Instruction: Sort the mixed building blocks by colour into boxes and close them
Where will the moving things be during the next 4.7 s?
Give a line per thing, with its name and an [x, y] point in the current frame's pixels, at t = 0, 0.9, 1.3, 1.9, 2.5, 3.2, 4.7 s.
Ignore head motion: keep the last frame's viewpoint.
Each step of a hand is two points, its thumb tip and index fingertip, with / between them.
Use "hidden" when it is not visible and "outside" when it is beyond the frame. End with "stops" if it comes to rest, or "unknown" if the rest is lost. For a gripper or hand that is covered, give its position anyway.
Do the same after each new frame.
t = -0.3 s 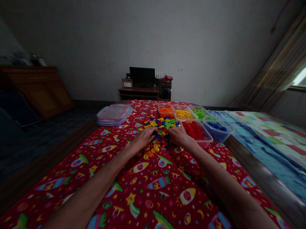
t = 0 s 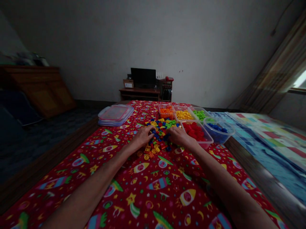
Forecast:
small bunch of blue blocks: hidden [150, 133] [160, 128] [216, 117] hidden hidden hidden
left hand: [153, 134]/[156, 130] [151, 121]/[154, 127] [150, 118]/[157, 121] [145, 128]/[147, 128] [146, 134]/[148, 133] [144, 134]/[146, 131] [151, 135]/[149, 137]
right hand: [171, 136]/[167, 134] [162, 131]/[160, 126] [160, 131]/[157, 129] [214, 119]/[212, 116] [167, 132]/[165, 134] [168, 138]/[165, 138] [154, 132]/[152, 130]

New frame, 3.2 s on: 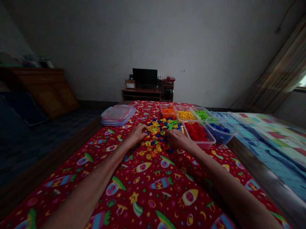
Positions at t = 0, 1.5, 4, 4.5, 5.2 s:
pile of mixed building blocks: [158, 137] [158, 137] [165, 137] [158, 140] [159, 139]
left hand: [146, 134]/[148, 131] [153, 135]/[151, 137] [163, 136]/[164, 137] [146, 130]/[149, 128] [146, 129]/[148, 127]
right hand: [170, 138]/[167, 138] [156, 132]/[154, 130] [163, 124]/[167, 122] [160, 130]/[161, 124] [166, 131]/[168, 127]

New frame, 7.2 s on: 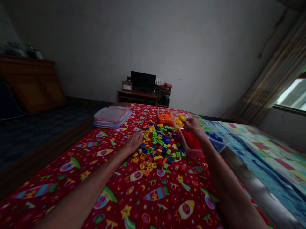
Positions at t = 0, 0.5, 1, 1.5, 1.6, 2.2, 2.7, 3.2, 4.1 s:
yellow building block: hidden hidden hidden hidden hidden hidden [163, 134] [180, 120] hidden
left hand: [143, 135]/[146, 133] [143, 135]/[146, 133] [145, 134]/[148, 130] [160, 127]/[157, 121] [163, 128]/[160, 121] [144, 132]/[146, 131] [148, 132]/[146, 134] [145, 130]/[143, 133] [139, 127]/[141, 126]
right hand: [182, 120]/[183, 126] [164, 132]/[163, 135] [163, 134]/[161, 135] [162, 131]/[160, 124] [161, 132]/[159, 126] [163, 135]/[162, 134] [162, 138]/[162, 133] [178, 122]/[178, 120] [145, 128]/[147, 127]

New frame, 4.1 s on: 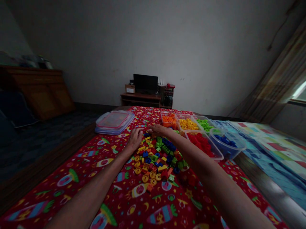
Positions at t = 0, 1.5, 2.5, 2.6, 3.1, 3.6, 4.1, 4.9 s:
pile of mixed building blocks: [158, 156] [163, 160] stops
few blue blocks: hidden hidden [167, 140] [167, 140] [166, 136] [206, 120] hidden hidden
left hand: [141, 132]/[144, 131] [144, 134]/[147, 136] [164, 142]/[164, 141] [164, 142]/[164, 141] [165, 133]/[161, 132] [163, 141]/[165, 138] [163, 142]/[163, 144] [157, 150]/[157, 148]
right hand: [148, 133]/[150, 131] [171, 134]/[168, 133] [170, 143]/[163, 127] [169, 144]/[162, 127] [166, 141]/[161, 131] [206, 123]/[204, 117] [220, 123]/[218, 117] [166, 153]/[163, 149]

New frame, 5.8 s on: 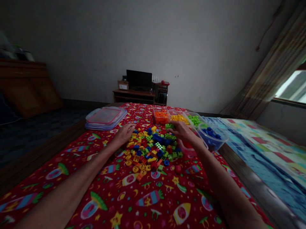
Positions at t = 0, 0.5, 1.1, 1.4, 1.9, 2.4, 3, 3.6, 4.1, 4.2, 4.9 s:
pile of mixed building blocks: [151, 151] [151, 151] [151, 151] [150, 153] [151, 158] stops
green building block: [169, 126] [193, 111] hidden hidden hidden hidden hidden hidden hidden hidden hidden
cluster of blue blocks: [160, 139] [160, 139] [160, 139] [160, 139] [160, 139] [160, 139] [160, 139] [158, 140] [152, 132] [152, 132] [151, 137]
left hand: [135, 128]/[137, 129] [136, 131]/[138, 131] [136, 131]/[138, 128] [141, 135]/[142, 130] [151, 132]/[155, 130] [151, 143]/[154, 139] [155, 145]/[156, 141] [150, 143]/[152, 140] [147, 134]/[145, 130] [147, 134]/[145, 130] [148, 136]/[149, 133]
right hand: [168, 130]/[168, 128] [191, 110]/[194, 108] [151, 125]/[151, 125] [146, 132]/[146, 134] [165, 136]/[159, 135] [172, 139]/[162, 137] [170, 136]/[166, 137] [167, 138]/[166, 141] [167, 139]/[161, 134] [166, 137]/[160, 132] [153, 146]/[151, 141]

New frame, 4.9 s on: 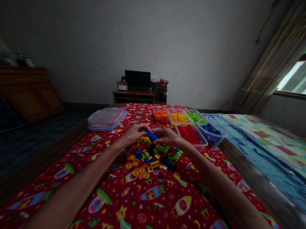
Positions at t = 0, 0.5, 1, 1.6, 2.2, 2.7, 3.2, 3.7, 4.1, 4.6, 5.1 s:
cluster of blue blocks: [152, 135] [154, 131] [157, 129] [192, 112] [216, 116] hidden hidden hidden hidden hidden hidden
left hand: [148, 134]/[149, 132] [148, 133]/[147, 130] [153, 132]/[153, 131] [142, 129]/[143, 128] [145, 137]/[150, 133] [147, 138]/[148, 137] [147, 135]/[146, 134] [148, 132]/[146, 133] [146, 133]/[145, 132] [147, 139]/[148, 139] [145, 136]/[147, 137]
right hand: [153, 144]/[151, 139] [156, 134]/[157, 126] [156, 135]/[156, 125] [189, 113]/[192, 106] [215, 118]/[217, 111] [191, 114]/[189, 112] [161, 136]/[156, 136] [158, 130]/[157, 133] [159, 135]/[156, 132] [157, 140]/[153, 139] [152, 140]/[149, 140]

